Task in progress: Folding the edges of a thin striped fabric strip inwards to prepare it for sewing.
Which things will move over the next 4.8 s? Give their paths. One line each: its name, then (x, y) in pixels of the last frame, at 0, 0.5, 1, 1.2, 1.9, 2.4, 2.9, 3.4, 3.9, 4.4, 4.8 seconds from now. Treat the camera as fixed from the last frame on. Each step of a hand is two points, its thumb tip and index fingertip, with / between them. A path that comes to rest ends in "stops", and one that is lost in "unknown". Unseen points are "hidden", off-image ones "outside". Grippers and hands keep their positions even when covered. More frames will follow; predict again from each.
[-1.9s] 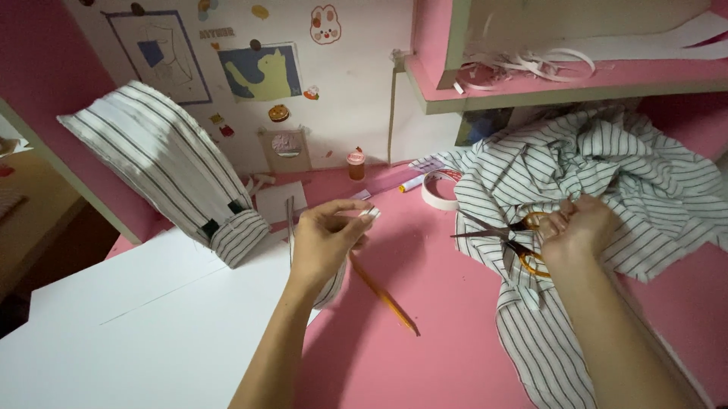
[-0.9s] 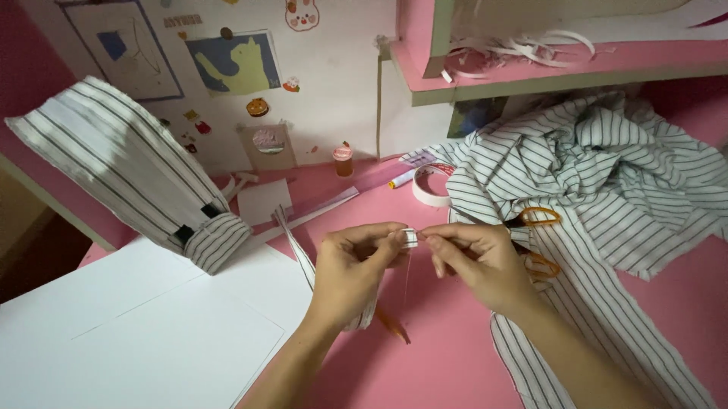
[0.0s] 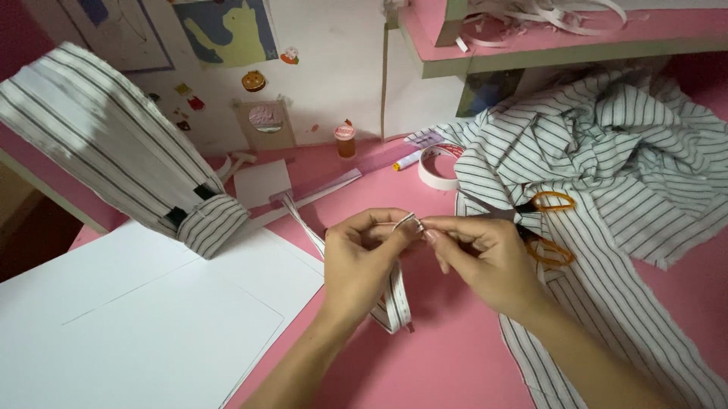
thin striped fabric strip: (394, 316) (400, 317) (402, 319) (402, 320) (336, 247) (332, 241) (392, 327) (398, 331) (398, 331) (402, 326) (344, 248)
sewing needle with thread: (423, 226) (426, 224) (427, 225) (427, 226) (429, 228) (430, 225) (440, 225) (441, 226) (439, 226) (432, 225) (434, 230)
left hand: (422, 228)/(420, 221) (419, 222)/(419, 215) (418, 227)/(421, 219) (419, 229)/(422, 220) (407, 237)/(425, 235) (409, 234)/(418, 230) (431, 226)/(431, 221) (433, 230)/(433, 222) (430, 229)/(431, 221) (420, 229)/(423, 229) (402, 236)/(422, 238)
right hand: (433, 239)/(416, 223) (437, 234)/(419, 221) (438, 236)/(422, 224) (437, 237)/(422, 226) (439, 234)/(420, 229) (436, 234)/(420, 219) (450, 231)/(449, 234) (447, 232)/(451, 236) (443, 233)/(448, 235) (443, 228)/(440, 233) (442, 238)/(442, 234)

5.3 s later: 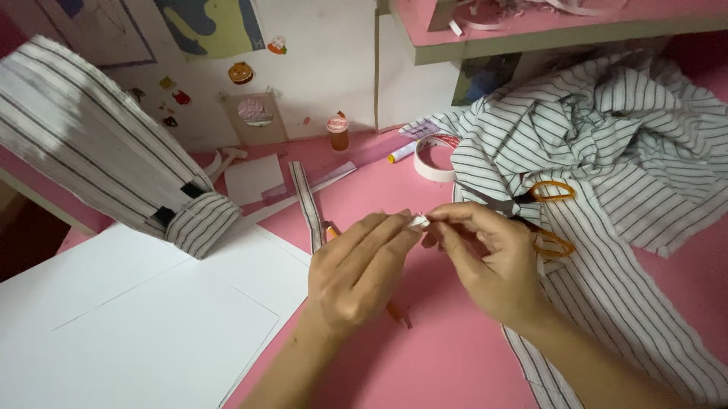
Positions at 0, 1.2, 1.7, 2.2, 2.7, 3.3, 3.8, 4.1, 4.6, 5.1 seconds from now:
thin striped fabric strip: (316, 244) (317, 241) (380, 295) (311, 274) (304, 263) (301, 263) (317, 268) (359, 282) (365, 280) (366, 279)
sewing needle with thread: (427, 218) (434, 211) hidden hidden hidden hidden hidden hidden (412, 218) (409, 217)
left hand: (410, 232)/(420, 234) (411, 233)/(410, 220) (402, 249)/(404, 255) (335, 190)/(337, 207) (256, 179)/(262, 180) (231, 186)/(240, 176) (332, 181)/(337, 180) (400, 224)/(401, 215) (387, 230)/(397, 219) (382, 226)/(394, 218)
right hand: (436, 222)/(423, 219) (447, 202)/(442, 205) (542, 152)/(539, 162) (560, 147)/(560, 152) (592, 178)/(601, 146) (685, 171)/(685, 166) (570, 172)/(585, 137) (437, 202)/(433, 196) (425, 222)/(416, 222) (424, 220)/(411, 219)

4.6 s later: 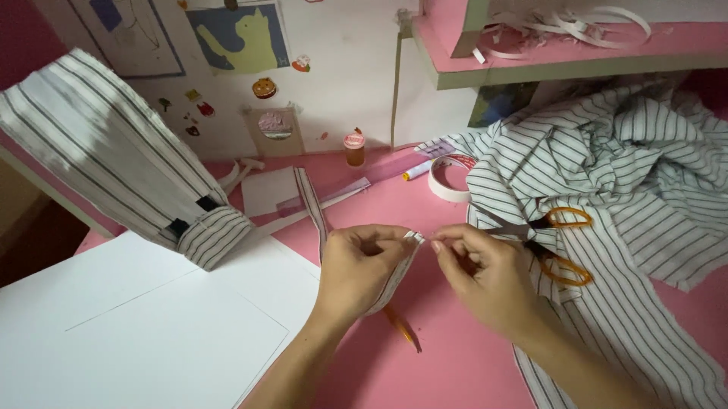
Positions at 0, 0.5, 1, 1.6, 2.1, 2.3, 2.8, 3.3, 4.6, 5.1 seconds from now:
thin striped fabric strip: (379, 300) (379, 300) (382, 300) (389, 300) (334, 241) (343, 237) (325, 245) (320, 248) (315, 292) (302, 288)
sewing needle with thread: (429, 240) (426, 239) (426, 241) (426, 240) (424, 237) (424, 235) (429, 234) (434, 242) (550, 173) hidden
left hand: (402, 251)/(412, 239) (398, 247)/(409, 239) (404, 248)/(411, 242) (411, 250)/(414, 245) (410, 251)/(429, 242) (403, 229)/(420, 229) (420, 252)/(427, 244) (406, 245)/(425, 249) (304, 203)/(303, 201) (225, 196)/(213, 177)
right hand: (442, 245)/(433, 244) (441, 243)/(428, 241) (441, 243)/(427, 242) (441, 245)/(428, 244) (434, 239)/(431, 242) (434, 243)/(426, 240) (433, 242)/(422, 235) (442, 245)/(439, 243) (556, 177)/(550, 182) (617, 183)/(618, 169)

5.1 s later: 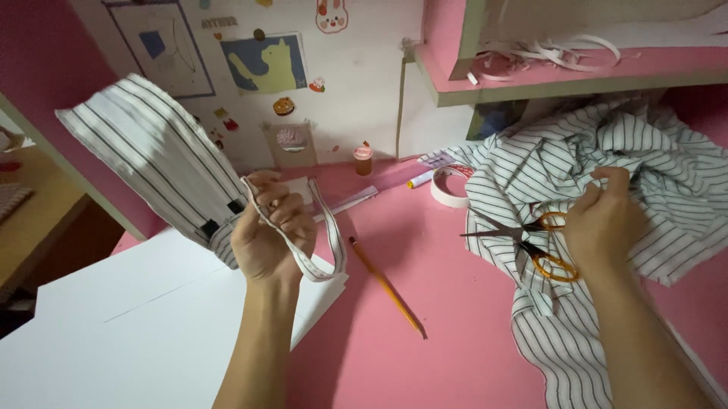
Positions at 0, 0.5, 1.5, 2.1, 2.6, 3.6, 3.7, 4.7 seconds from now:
thin striped fabric strip: (322, 276) (367, 288) (402, 311) (404, 317) (404, 317) (413, 316) (415, 316) (394, 232)
sewing needle with thread: hidden hidden (443, 227) (437, 235) (438, 236) (437, 238) (436, 238) (442, 243)
left hand: (259, 197)/(249, 181) (409, 223)/(398, 220) (429, 234)/(429, 223) (427, 233)/(425, 223) (427, 237)/(426, 225) (429, 242)/(435, 233) (427, 246)/(433, 236) (422, 245)/(435, 248)
right hand: (598, 188)/(598, 176) (494, 213)/(489, 205) (453, 237)/(443, 236) (448, 243)/(432, 238) (450, 242)/(432, 236) (448, 242)/(437, 246) stops

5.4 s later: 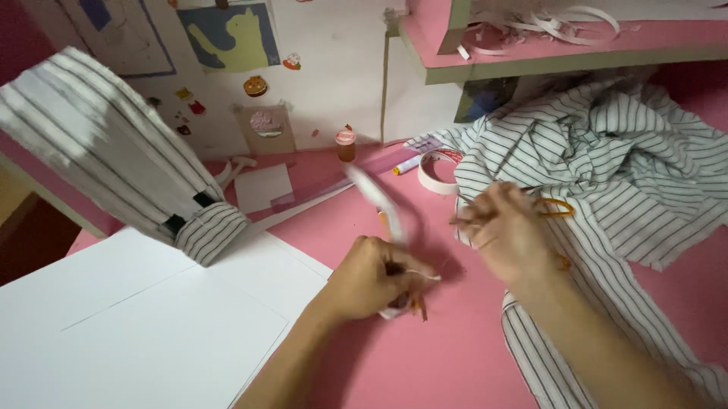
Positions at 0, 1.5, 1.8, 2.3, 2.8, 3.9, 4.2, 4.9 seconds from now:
thin striped fabric strip: (394, 309) (294, 237) (287, 231) (289, 234) (379, 299) (402, 288) stops
sewing needle with thread: hidden hidden hidden hidden (457, 211) (433, 226) (434, 229) (436, 236)
left hand: (425, 297)/(434, 291) (231, 178)/(231, 174) (217, 179)/(219, 174) (229, 178)/(226, 168) (402, 219)/(405, 212) (418, 232)/(423, 222) stops
right hand: (496, 176)/(497, 190) (567, 165)/(558, 171) (575, 172)/(567, 177) (584, 171)/(593, 190) (444, 219)/(450, 204) (438, 230)/(432, 234) (456, 230)/(457, 219) (450, 226)/(446, 236)

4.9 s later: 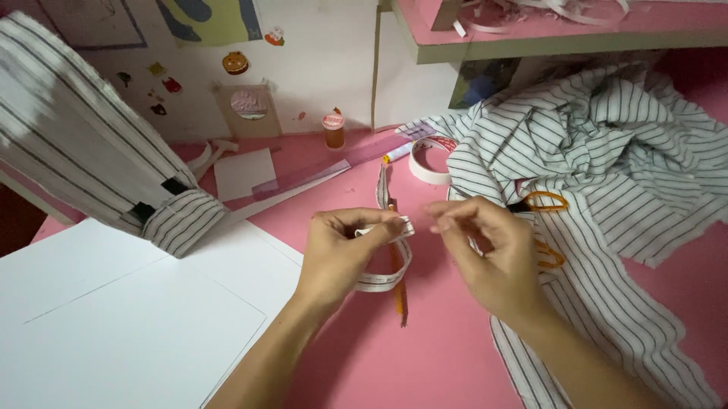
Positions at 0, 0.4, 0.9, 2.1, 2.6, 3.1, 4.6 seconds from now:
thin striped fabric strip: (383, 282) (384, 288) (387, 289) (397, 265) (396, 219) (388, 198) (401, 222)
sewing needle with thread: (424, 229) (426, 233) (428, 232) (415, 221) (417, 224) (407, 215) (424, 214)
left hand: (407, 224)/(406, 214) (416, 232)/(416, 223) (416, 241)/(417, 227) (398, 235)/(413, 224) (420, 242)/(423, 232) (391, 217)/(394, 218) (407, 231)/(409, 202)
right hand: (439, 218)/(435, 229) (432, 241)/(427, 249) (435, 240)/(427, 250) (425, 231)/(419, 229) (429, 230)/(420, 222) (419, 238)/(406, 214) (428, 225)/(421, 224)

